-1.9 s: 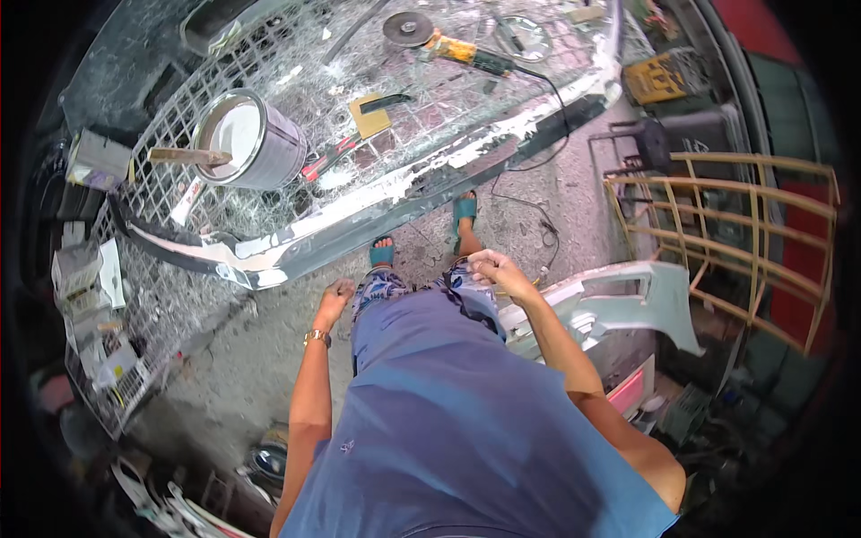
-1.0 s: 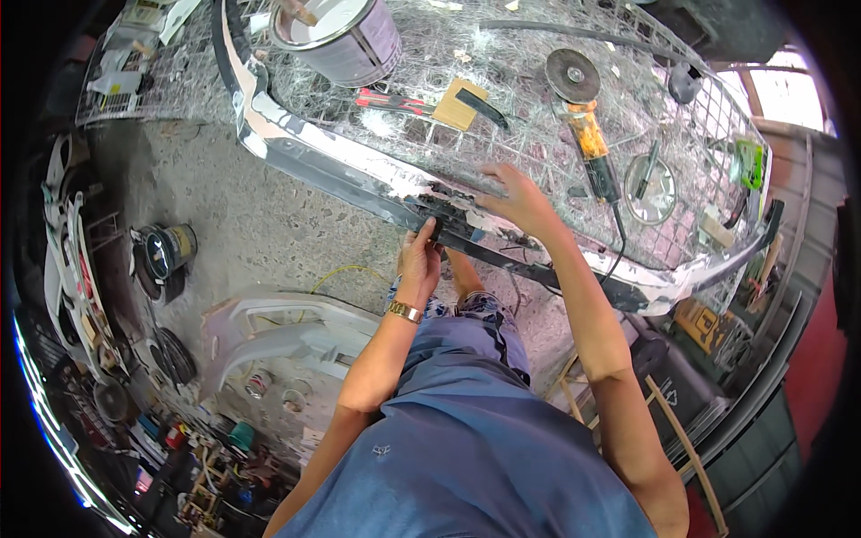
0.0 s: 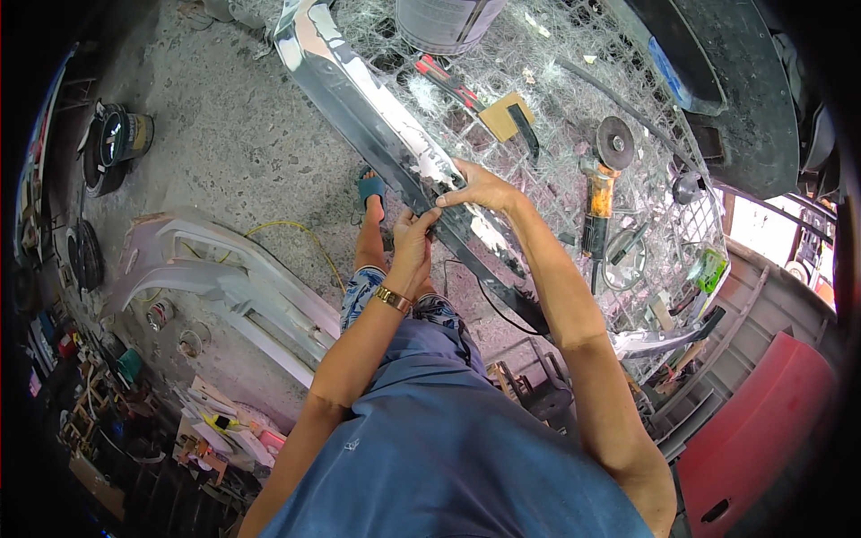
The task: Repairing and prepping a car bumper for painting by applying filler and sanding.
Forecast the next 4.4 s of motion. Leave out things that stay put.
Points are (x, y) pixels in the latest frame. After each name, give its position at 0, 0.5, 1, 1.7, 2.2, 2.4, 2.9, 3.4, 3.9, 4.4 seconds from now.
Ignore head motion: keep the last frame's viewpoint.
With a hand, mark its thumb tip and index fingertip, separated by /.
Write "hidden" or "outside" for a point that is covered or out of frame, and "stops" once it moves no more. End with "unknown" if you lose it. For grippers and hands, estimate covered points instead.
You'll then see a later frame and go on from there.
left hand: (436, 211)/(432, 202) (438, 208)/(423, 193) (438, 207)/(426, 192) (436, 206)/(422, 190) (440, 209)/(423, 187) (442, 209)/(426, 188) (447, 205)/(421, 185) (449, 206)/(419, 185) (450, 205)/(417, 185) (451, 212)/(423, 192)
right hand: (438, 204)/(432, 168) (438, 202)/(431, 172) (438, 201)/(430, 170) (437, 202)/(429, 176) (439, 202)/(430, 170) (439, 203)/(432, 168) (437, 197)/(429, 164) (435, 196)/(431, 152) (468, 160)/(472, 138) (494, 208)/(499, 189)

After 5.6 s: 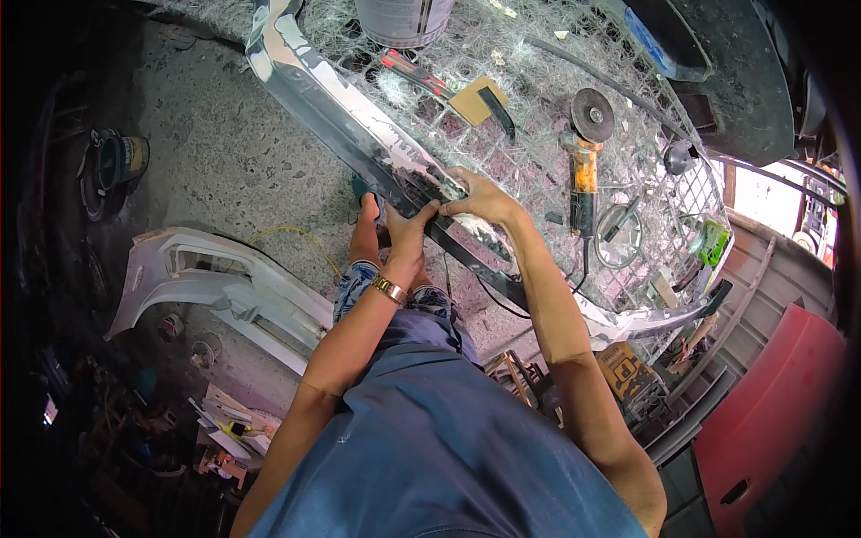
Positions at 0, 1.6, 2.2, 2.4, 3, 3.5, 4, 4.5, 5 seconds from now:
left hand: (437, 205)/(408, 182) (448, 195)/(416, 176) (445, 186)/(414, 169) (447, 187)/(415, 171) (442, 185)/(409, 169) (447, 194)/(412, 177) (437, 198)/(409, 180) stops
right hand: (442, 211)/(442, 177) (460, 208)/(450, 186) (453, 197)/(446, 184) (455, 200)/(447, 186) (451, 198)/(443, 183) (454, 205)/(446, 187) (441, 196)/(436, 173) (418, 191)/(421, 145) (457, 161)/(463, 132)

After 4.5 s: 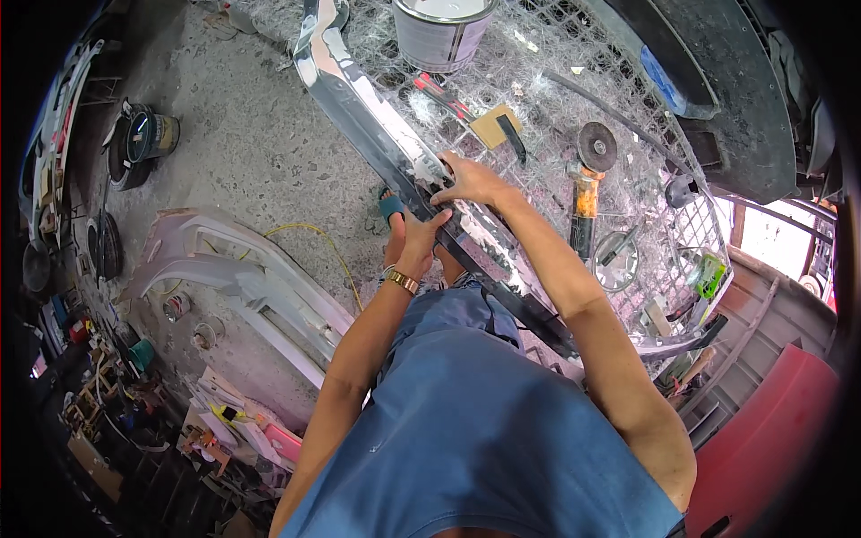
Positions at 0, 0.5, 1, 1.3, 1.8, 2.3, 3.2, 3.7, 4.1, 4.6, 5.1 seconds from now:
left hand: (452, 211)/(429, 192) (449, 212)/(429, 194) (444, 216)/(420, 192) (441, 217)/(421, 196) (438, 215)/(419, 196) (441, 215)/(425, 197) (433, 213)/(428, 206) (427, 210)/(427, 209) (430, 209)/(429, 209) (411, 206)/(403, 189) (412, 202)/(401, 184)
right hand: (435, 202)/(442, 162) (472, 178)/(479, 154) (471, 284)/(469, 262) (442, 321)/(439, 299) (437, 324)/(436, 304) (435, 311)/(430, 298) (436, 233)/(445, 236) (438, 234)/(439, 229) (440, 233)/(448, 232) (442, 234)/(450, 242) (443, 233)/(452, 241)

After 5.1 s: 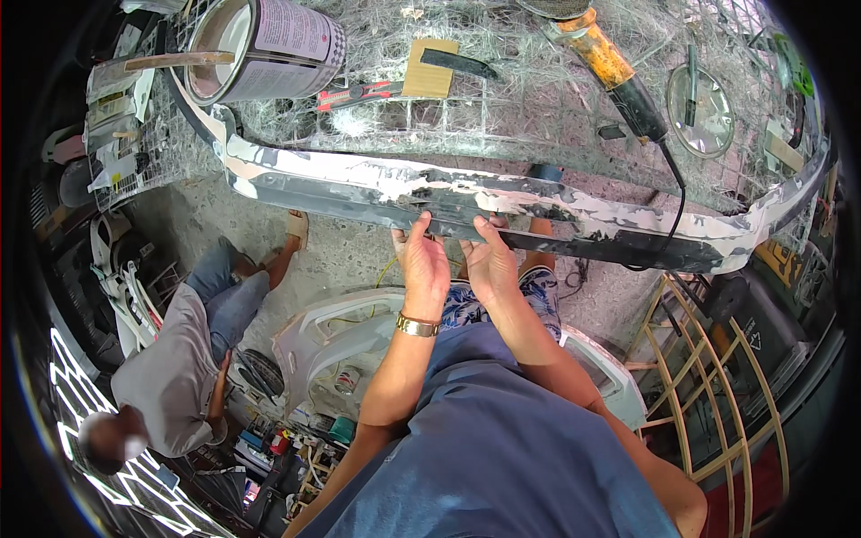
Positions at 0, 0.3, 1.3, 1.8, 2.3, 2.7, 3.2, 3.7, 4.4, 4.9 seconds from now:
left hand: (424, 215)/(403, 203) (425, 215)/(404, 202) (436, 210)/(425, 197) (436, 206)/(431, 197) (446, 201)/(436, 186) (441, 199)/(440, 190) (380, 209)/(430, 173) (379, 207)/(431, 173) (372, 206)/(422, 171) (368, 207)/(417, 176)
right hand: (479, 222)/(498, 219) (479, 223)/(499, 219) (480, 222)/(498, 218) (484, 219)/(494, 214) (514, 259)/(504, 246) (540, 279)/(532, 267) (551, 278)/(546, 268) (534, 294)/(532, 279) outside (559, 329)/(555, 313)

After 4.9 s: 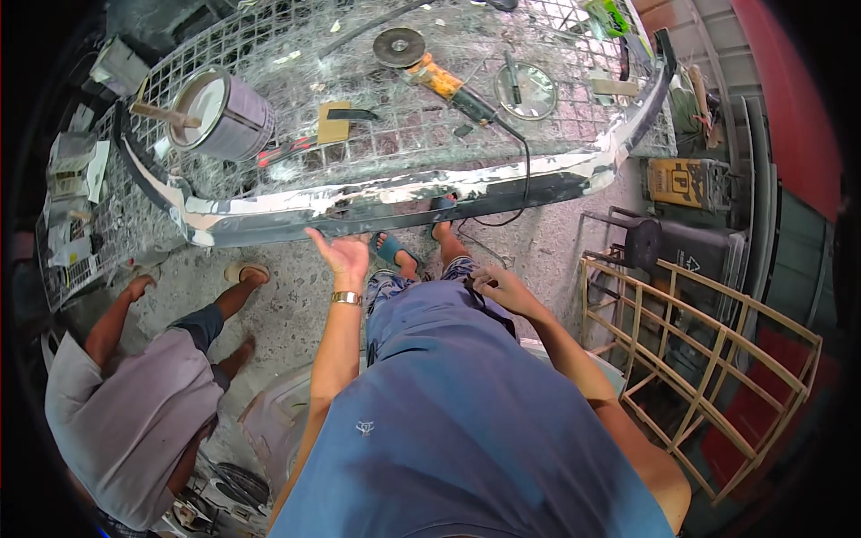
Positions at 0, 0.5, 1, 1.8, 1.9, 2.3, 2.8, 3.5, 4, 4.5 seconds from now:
curved black plastic strip: (352, 114) (352, 114) (352, 114) (368, 98) (406, 115) (438, 236) (440, 204) (444, 218) stops
left hand: (306, 229)/(337, 207) (307, 239)/(337, 223) (336, 302)/(336, 304) (357, 310)/(356, 307) (368, 287)/(368, 282) (429, 238)/(431, 235) (425, 239)/(420, 234) (420, 219)/(417, 215) (416, 215)/(419, 213) (414, 215)/(417, 213)
right hand: (481, 288)/(473, 278) (505, 238)/(482, 208) (468, 124)/(456, 108) (386, 106)/(384, 98) (418, 126)/(415, 120) (453, 243)/(448, 242) (462, 207)/(461, 213) (466, 225)/(467, 223) (445, 210)/(439, 207) (444, 209)/(443, 202)

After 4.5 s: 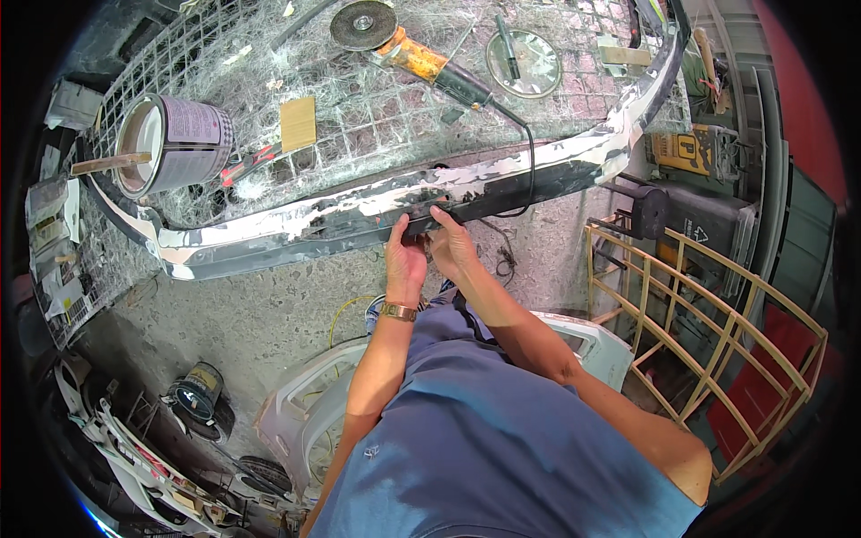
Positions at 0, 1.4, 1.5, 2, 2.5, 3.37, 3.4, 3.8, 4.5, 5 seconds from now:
right hand: (436, 210)/(434, 199) (432, 212)/(435, 198) (433, 212)/(437, 196) (435, 209)/(436, 202) (431, 211)/(435, 199) (486, 223)/(477, 220) (484, 216)/(478, 211) (463, 205)/(466, 200) stops

